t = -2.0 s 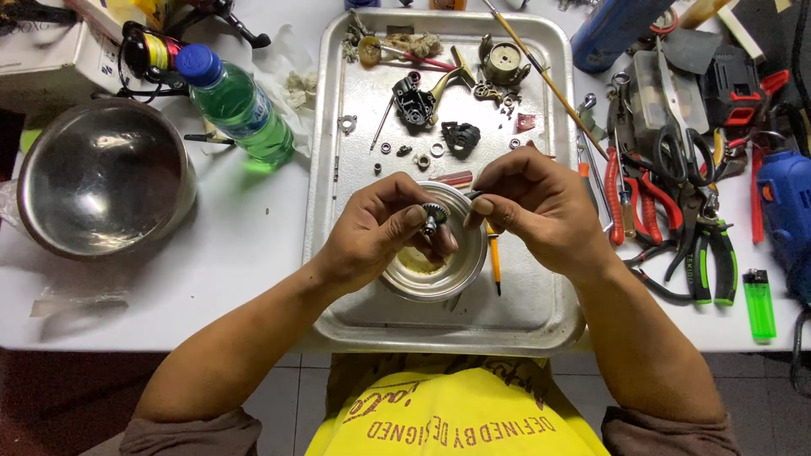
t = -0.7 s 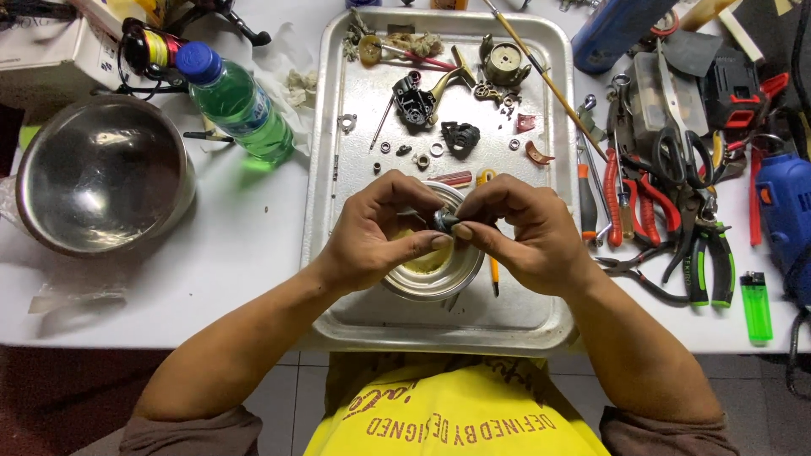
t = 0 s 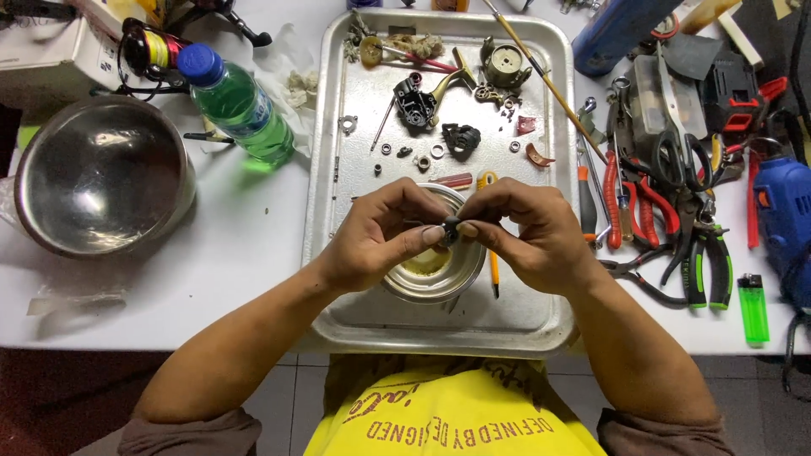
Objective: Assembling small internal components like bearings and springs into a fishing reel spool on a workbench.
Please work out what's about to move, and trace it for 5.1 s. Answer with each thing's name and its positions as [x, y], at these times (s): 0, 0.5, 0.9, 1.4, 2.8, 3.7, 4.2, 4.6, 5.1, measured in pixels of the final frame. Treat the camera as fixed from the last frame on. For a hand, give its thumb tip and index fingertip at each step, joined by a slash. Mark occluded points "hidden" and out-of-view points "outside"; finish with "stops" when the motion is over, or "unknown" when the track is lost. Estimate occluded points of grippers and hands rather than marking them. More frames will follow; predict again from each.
small metal gear with shaft: [450, 229] [450, 230] [453, 235] [452, 236] [457, 250] [458, 251] [460, 254] [458, 257] [458, 261]
small dark strip of sandpaper: [454, 224] [455, 221] [455, 223] [455, 228] [453, 240] [458, 241] [458, 242] stops
left hand: [437, 232]/[447, 212] [434, 226]/[447, 212] [442, 230]/[453, 218] [441, 232]/[452, 221] [444, 248]/[453, 195] [445, 249]/[453, 196] [444, 248]/[452, 196] [446, 250]/[456, 198] [448, 253]/[456, 202]
right hand: [464, 224]/[458, 214] [467, 224]/[461, 210] [463, 225]/[463, 210] [457, 229]/[454, 212] [460, 243]/[458, 230] [466, 247]/[458, 231] stops

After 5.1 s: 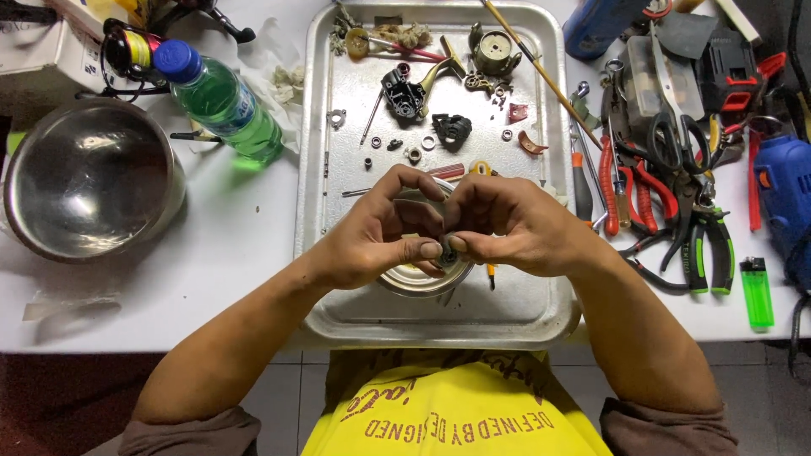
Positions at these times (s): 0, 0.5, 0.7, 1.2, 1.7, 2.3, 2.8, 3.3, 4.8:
small metal gear with shaft: [447, 253] [447, 253] [448, 257] [442, 242] [446, 247] [447, 249] [448, 249] [431, 230] [437, 249]
small dark strip of sandpaper: [446, 241] [446, 239] [448, 243] [454, 220] [447, 235] [451, 239] [450, 240] [478, 231] [460, 195]
left hand: [437, 246]/[444, 194] [438, 245]/[445, 193] [438, 248]/[444, 193] [423, 237]/[428, 184] [435, 246]/[436, 191] [435, 246]/[437, 193] [434, 247]/[437, 194] [414, 228]/[412, 175] [404, 206]/[408, 181]
right hand: [452, 244]/[447, 228] [452, 245]/[451, 233] [454, 246]/[454, 236] [461, 214]/[463, 207] [453, 240]/[457, 229] [457, 240]/[457, 233] [454, 242]/[456, 234] [490, 228]/[493, 222] [462, 209]/[456, 195]

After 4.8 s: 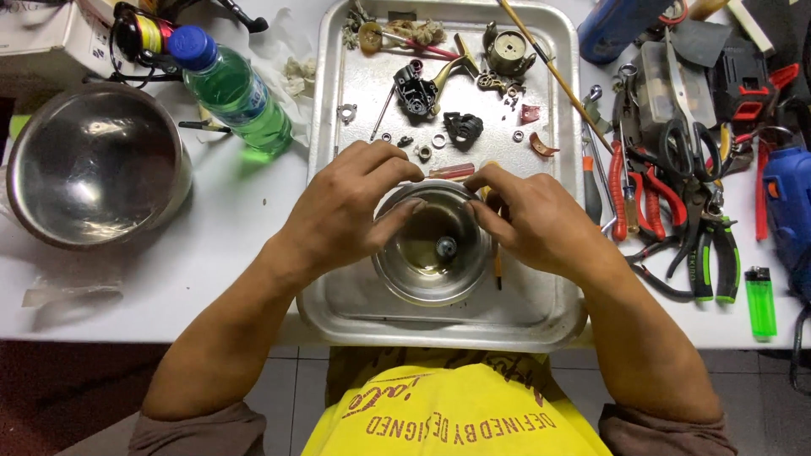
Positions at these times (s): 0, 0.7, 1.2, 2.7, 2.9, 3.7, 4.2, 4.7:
small metal gear with shaft: [446, 247] [436, 256] [439, 252] [440, 250] [438, 249] [436, 260] [432, 251] hidden
small dark strip of sandpaper: [471, 194] [505, 180] stops
right hand: [473, 208]/[467, 194] [444, 261]/[449, 250] [450, 260]/[454, 241] [449, 263]/[459, 250] [446, 265]/[456, 250] [449, 266]/[450, 247] [442, 252]/[439, 245] [446, 256]/[445, 244]

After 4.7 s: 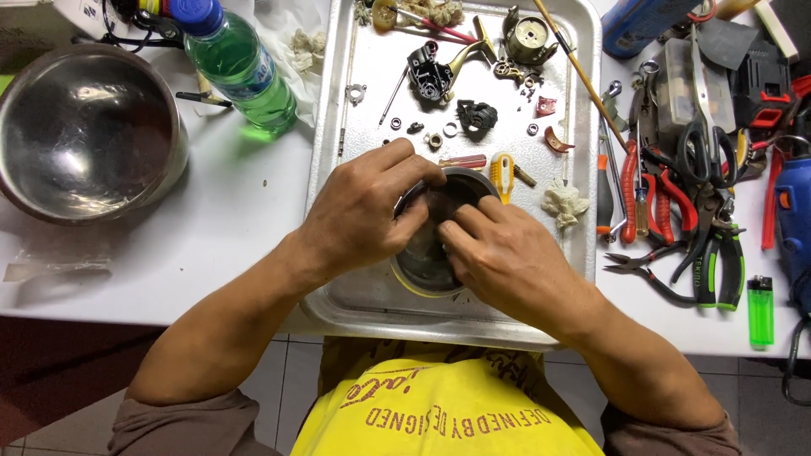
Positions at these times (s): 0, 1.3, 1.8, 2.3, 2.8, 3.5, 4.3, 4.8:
small metal gear with shaft: hidden [460, 217] [453, 211] [453, 212] [453, 216] [462, 205] [452, 195] [455, 201]
left hand: [428, 194]/[442, 179] [448, 218]/[449, 199] [450, 215]/[460, 196] [448, 205]/[458, 192] [451, 208]/[461, 195] [459, 229]/[467, 182] [456, 219]/[457, 180] [457, 220]/[445, 189]
right hand: [454, 250]/[453, 238] [457, 232]/[455, 204] [462, 219]/[459, 205] [465, 224]/[459, 202] [472, 218]/[460, 209] [463, 219]/[468, 198] [473, 211]/[475, 181] [465, 215]/[473, 177]

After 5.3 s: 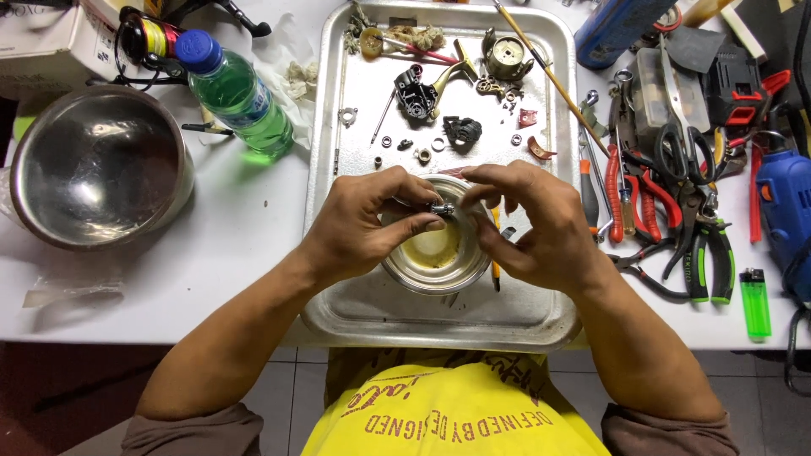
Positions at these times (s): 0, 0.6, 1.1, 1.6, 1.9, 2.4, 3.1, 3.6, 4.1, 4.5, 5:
left hand: [437, 222]/[431, 200] [433, 212]/[428, 200] [433, 210]/[424, 194] [438, 219]/[433, 207] [438, 221]/[434, 212] [445, 227]/[441, 219] [421, 201]/[417, 182] [427, 205]/[419, 185] [435, 223]/[429, 208] [437, 225]/[434, 210] [439, 229]/[438, 211]
right hand: [472, 215]/[463, 171] [490, 212]/[463, 167] [491, 216]/[459, 176] [461, 210]/[449, 203] [455, 218]/[448, 207] [459, 216]/[455, 223] [483, 217]/[464, 174] [480, 216]/[457, 181] [456, 217]/[446, 202] [457, 215]/[444, 205] [454, 222]/[443, 212]

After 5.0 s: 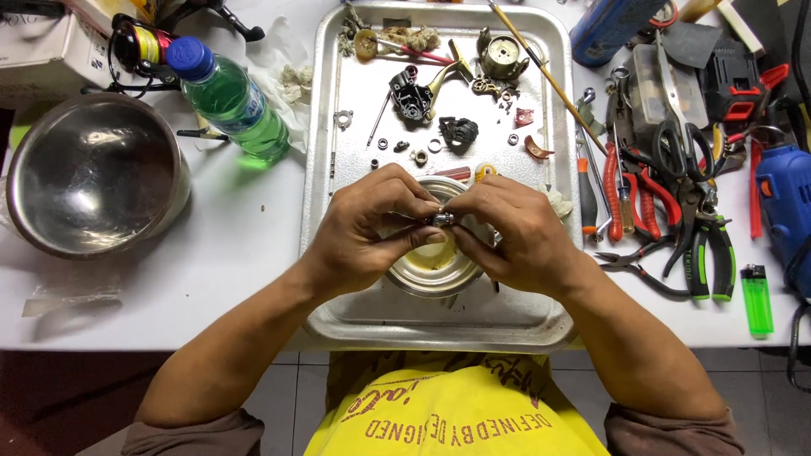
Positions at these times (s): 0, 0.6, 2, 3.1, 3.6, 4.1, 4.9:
left hand: [434, 231]/[434, 214] [434, 231]/[433, 215] [434, 233]/[432, 216] [433, 233]/[431, 216] [440, 242]/[438, 216] [442, 240]/[450, 208] [444, 241]/[452, 211]
right hand: [451, 225]/[439, 214] [452, 224]/[441, 219] [451, 229]/[443, 224] [453, 231]/[445, 229] [452, 231]/[445, 228] [455, 221]/[456, 220] [462, 214]/[448, 209]

